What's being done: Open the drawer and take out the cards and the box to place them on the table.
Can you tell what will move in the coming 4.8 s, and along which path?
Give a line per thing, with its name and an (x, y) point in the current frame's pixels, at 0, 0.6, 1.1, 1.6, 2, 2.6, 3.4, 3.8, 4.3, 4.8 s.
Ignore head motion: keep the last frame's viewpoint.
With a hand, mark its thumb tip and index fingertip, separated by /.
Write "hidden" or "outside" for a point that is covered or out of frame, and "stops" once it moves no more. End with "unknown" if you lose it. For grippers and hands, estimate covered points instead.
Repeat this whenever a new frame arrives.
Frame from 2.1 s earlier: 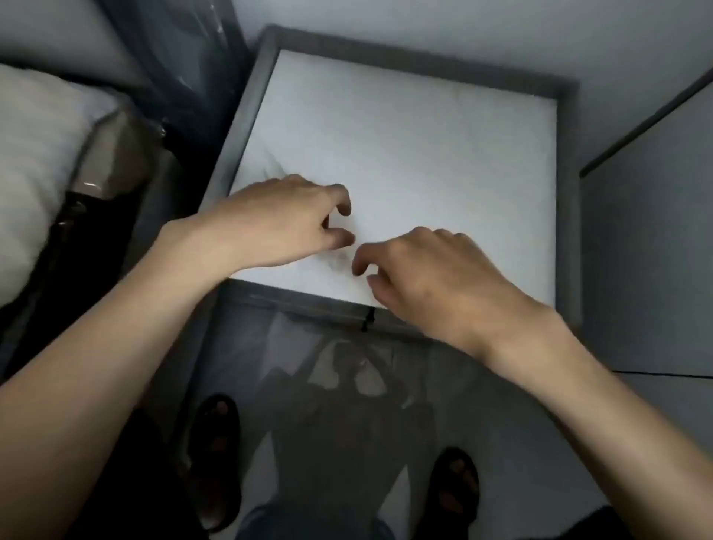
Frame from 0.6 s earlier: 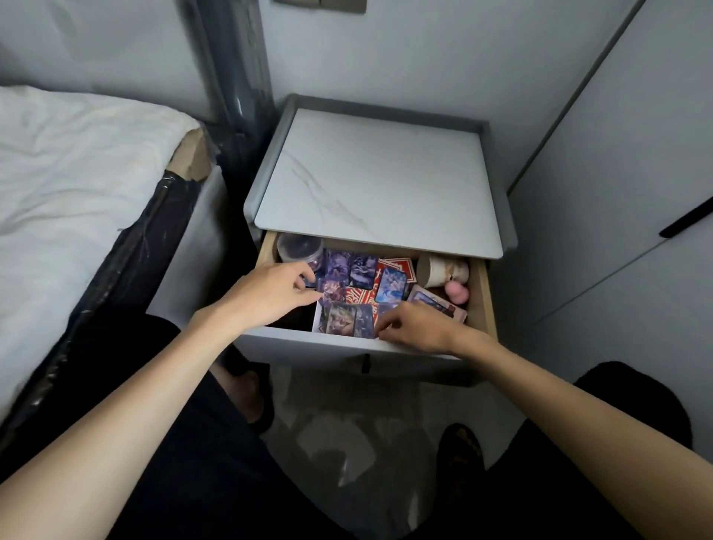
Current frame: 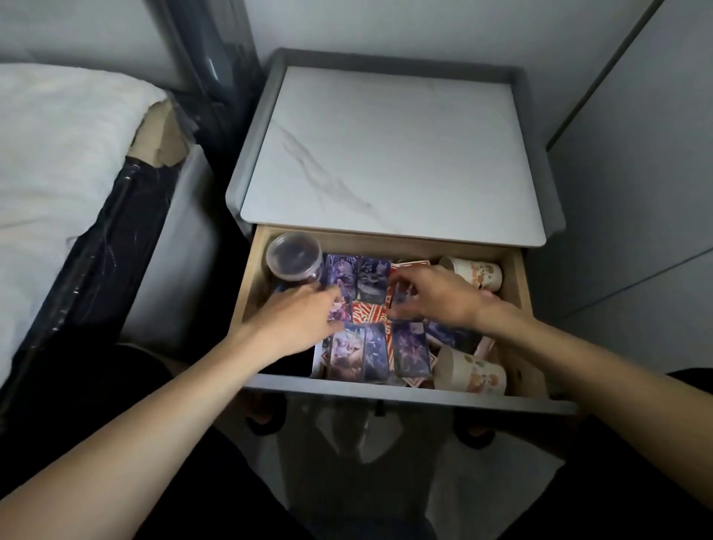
bunch of colorful character cards: (354, 347) (361, 341) (361, 334) (360, 317) (368, 300) (376, 286) (309, 164) (311, 156) (304, 165) (304, 165)
bunch of blue and dark character cards: (409, 334) (409, 321) (413, 313) (421, 303) (444, 321) (440, 316) (379, 172) (371, 171) (381, 182) (381, 182)
pair of purple character cards: (358, 277) (358, 277) (358, 277) (358, 277) (358, 277) (358, 277) (358, 277) (358, 277) (346, 276) (342, 274)
white box with black interior: (292, 363) (292, 363) (292, 363) (292, 363) (292, 363) (292, 363) (292, 363) (292, 363) (292, 363) (278, 352)
left hand: (345, 327)/(341, 293) (343, 347)/(348, 291) (365, 333)/(367, 313) (360, 312)/(366, 294) (362, 296)/(362, 285) (368, 279)/(365, 270) (299, 136)/(280, 139) (315, 190)/(299, 151) (299, 355)/(315, 315) (294, 346)/(311, 326)
right hand: (385, 323)/(384, 283) (400, 339)/(395, 261) (403, 325)/(400, 262) (408, 303)/(409, 280) (434, 325)/(437, 303) (428, 317)/(422, 298) (372, 147)/(397, 131) (365, 182)/(378, 148) (353, 314)/(345, 268) (363, 287)/(340, 253)

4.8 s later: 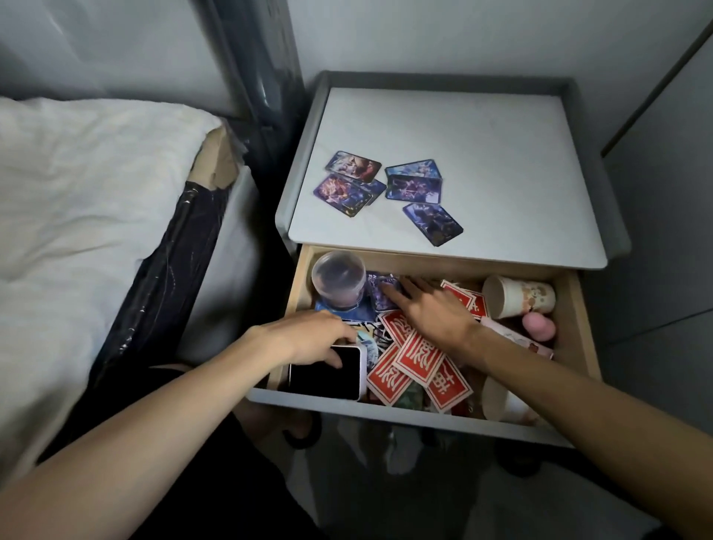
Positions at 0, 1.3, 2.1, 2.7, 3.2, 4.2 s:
pair of purple character cards: (384, 292) (454, 182) (407, 204) stops
white box with black interior: (326, 373) (349, 276) (360, 139) (397, 104) (403, 113) (377, 97)
rectangular metal tin lid: hidden (354, 318) (398, 173) (513, 124) (502, 120) (526, 121)
left hand: (339, 366)/(354, 344) (358, 268)/(352, 252) (357, 123)/(363, 133) (392, 102)/(392, 101) (399, 99)/(399, 95) (389, 120)/(379, 81)
right hand: (406, 306)/(383, 272) (465, 189)/(448, 157) (405, 139)/(394, 139) (540, 114)/(533, 107) (486, 124)/(508, 100) (439, 122)/(437, 113)

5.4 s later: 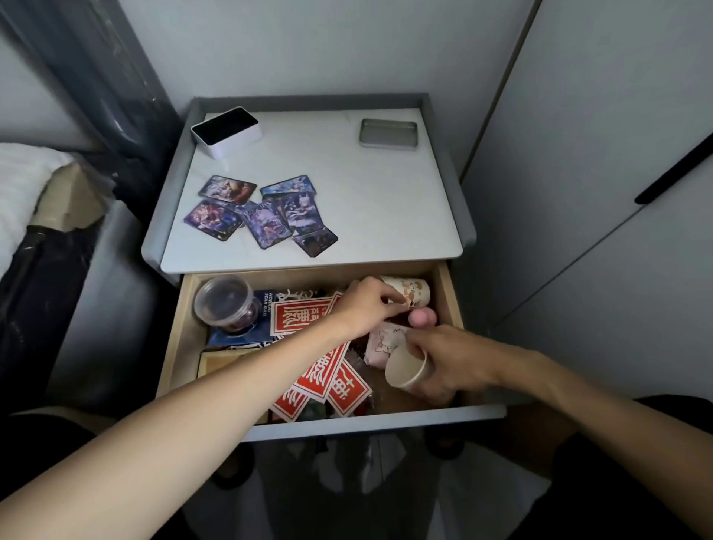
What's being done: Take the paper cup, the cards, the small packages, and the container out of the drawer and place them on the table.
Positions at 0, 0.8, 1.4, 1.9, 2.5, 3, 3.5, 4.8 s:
printed paper cup: (405, 293) (292, 165) (289, 112) (198, 85) (225, 108) stops
printed paper cup: (414, 370) (382, 174) (379, 99) stops
bunch of red calligraphy cards: (321, 362) (321, 362) (321, 362) (321, 362) (321, 362) (321, 362) (327, 352) (331, 347)
pink printed packet: (385, 343) (385, 343) (385, 343) (385, 343) (385, 343) (385, 343) (395, 361) (383, 328)
left hand: (403, 308)/(403, 301) (269, 151)/(277, 131) (266, 99)/(271, 81) (173, 79)/(173, 60) (210, 109)/(206, 84) (323, 221)/(330, 217) (318, 388)/(302, 329) (320, 350)/(299, 318)
right hand: (413, 389)/(413, 356) (364, 177)/(381, 138) (371, 115)/(381, 68) (243, 142)/(230, 125) (269, 140)/(247, 133) (358, 276)/(342, 270) (376, 372)/(376, 316) (355, 326)/(356, 313)

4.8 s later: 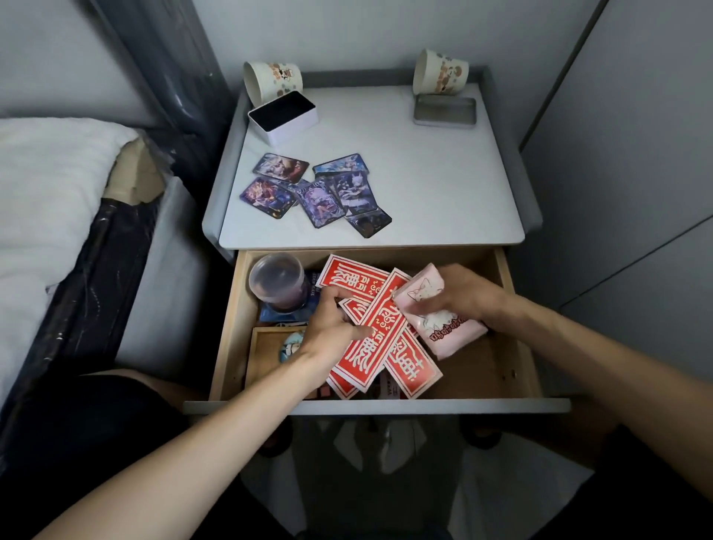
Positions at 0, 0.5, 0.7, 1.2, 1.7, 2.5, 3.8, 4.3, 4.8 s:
bunch of red calligraphy cards: (374, 330) (344, 289) (351, 245) (409, 198) (443, 170) (425, 173) stops
pink printed packet: (438, 313) (442, 306) (447, 271) (489, 223) (504, 195) (351, 101) (342, 121) stops
left hand: (371, 331)/(350, 298) (332, 297)/(310, 270) (342, 253)/(342, 222) (415, 188)/(421, 190) (443, 165)/(442, 161) (312, 187)/(302, 154) (286, 184)/(282, 160) (303, 367)/(327, 330) (284, 344)/(322, 322)
right hand: (409, 308)/(410, 296) (400, 298)/(398, 271) (402, 260)/(393, 225) (458, 197)/(466, 159) (485, 171)/(488, 159) (344, 86)/(349, 94) (333, 142)/(318, 138) (361, 378)/(339, 344) (366, 367)/(361, 355)

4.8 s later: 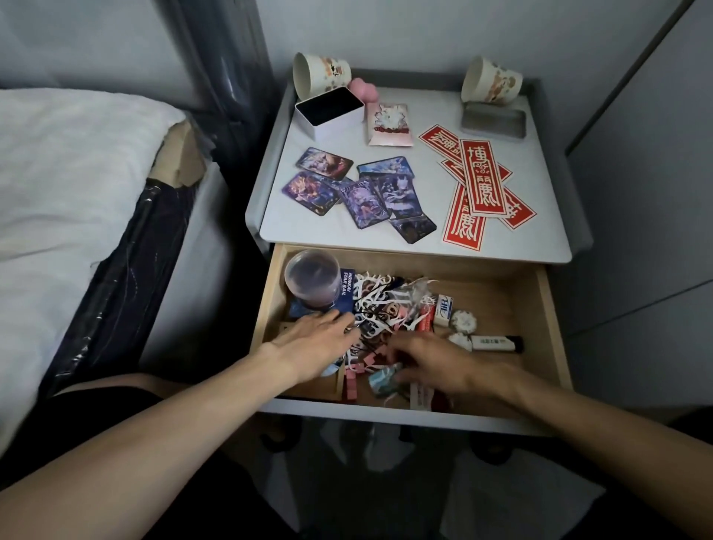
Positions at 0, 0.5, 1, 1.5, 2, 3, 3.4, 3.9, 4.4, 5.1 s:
square wooden tray: (314, 381) (314, 381) (313, 377) (292, 306) (272, 260) (293, 226) (389, 174) (411, 177) (371, 145) (409, 150)
round blue anime badge: (331, 366) (331, 366) (330, 353) (266, 286) (241, 255) (261, 236) (358, 184) (384, 183) (346, 155) (375, 146)
round clear plastic container: (313, 278) (313, 278) (313, 278) (313, 278) (322, 286) (363, 289) (545, 178) (523, 171) (454, 97) (435, 98)
dark blue printed packet: (334, 297) (334, 297) (334, 297) (327, 304) (320, 311) (360, 323) (509, 205) (497, 193) (511, 194) (511, 194)
small teal patterned packet: (387, 380) (418, 380) stops
left hand: (316, 344)/(354, 326) (315, 340)/(349, 315) (321, 364)/(335, 330) (296, 285)/(280, 278) (260, 236)/(252, 243) (280, 201)/(279, 202) (376, 150)/(367, 154) (397, 155)/(390, 162) (351, 130)/(352, 138) (382, 120)/(385, 131)
right hand: (396, 375)/(392, 363) (395, 349)/(392, 337) (370, 328)/(364, 319) (347, 277)/(340, 275) (315, 268)/(325, 277) (369, 289)/(363, 276) (538, 156)/(524, 169) (514, 153)/(548, 124) (432, 101)/(466, 62) (430, 127)/(427, 116)

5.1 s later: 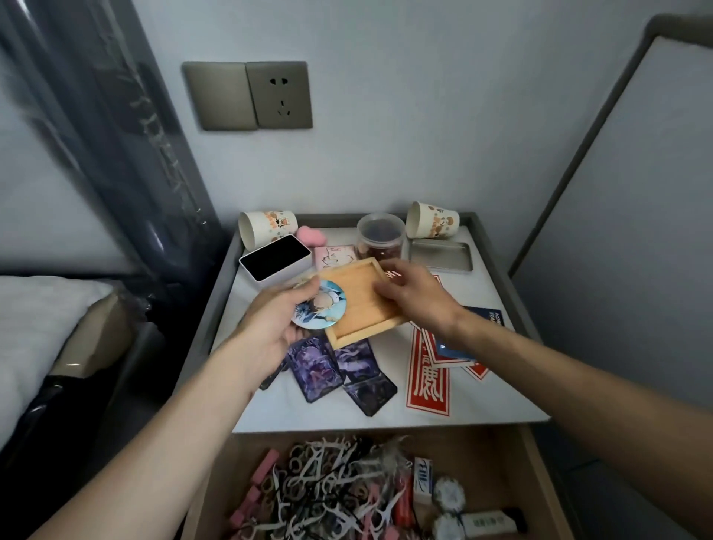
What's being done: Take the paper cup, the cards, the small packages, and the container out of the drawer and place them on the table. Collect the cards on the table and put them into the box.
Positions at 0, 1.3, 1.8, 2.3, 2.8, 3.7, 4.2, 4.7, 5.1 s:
square wooden tray: (356, 302) (445, 291) (446, 283) stops
round blue anime badge: (319, 304) (378, 276) (336, 268) stops
pile of pink clips, floss picks and hair ties: (323, 490) (323, 490) (323, 490) (323, 490) (336, 495) (399, 531) (400, 530) (399, 518) (407, 520)
left hand: (323, 282)/(328, 290) (372, 262)/(364, 263) (327, 271)/(328, 269) (294, 333)/(302, 325) (189, 422)/(161, 415) (209, 476)/(212, 452) (220, 469)/(215, 454) (242, 470)/(217, 452) (243, 472)/(216, 460)
right hand: (374, 283)/(371, 268) (479, 269)/(471, 264) (464, 271)/(470, 251) (362, 404)/(337, 398) outside/(234, 491) (308, 518)/(324, 475) (362, 497)/(380, 465) outside/(299, 522) (345, 535)/(355, 518)

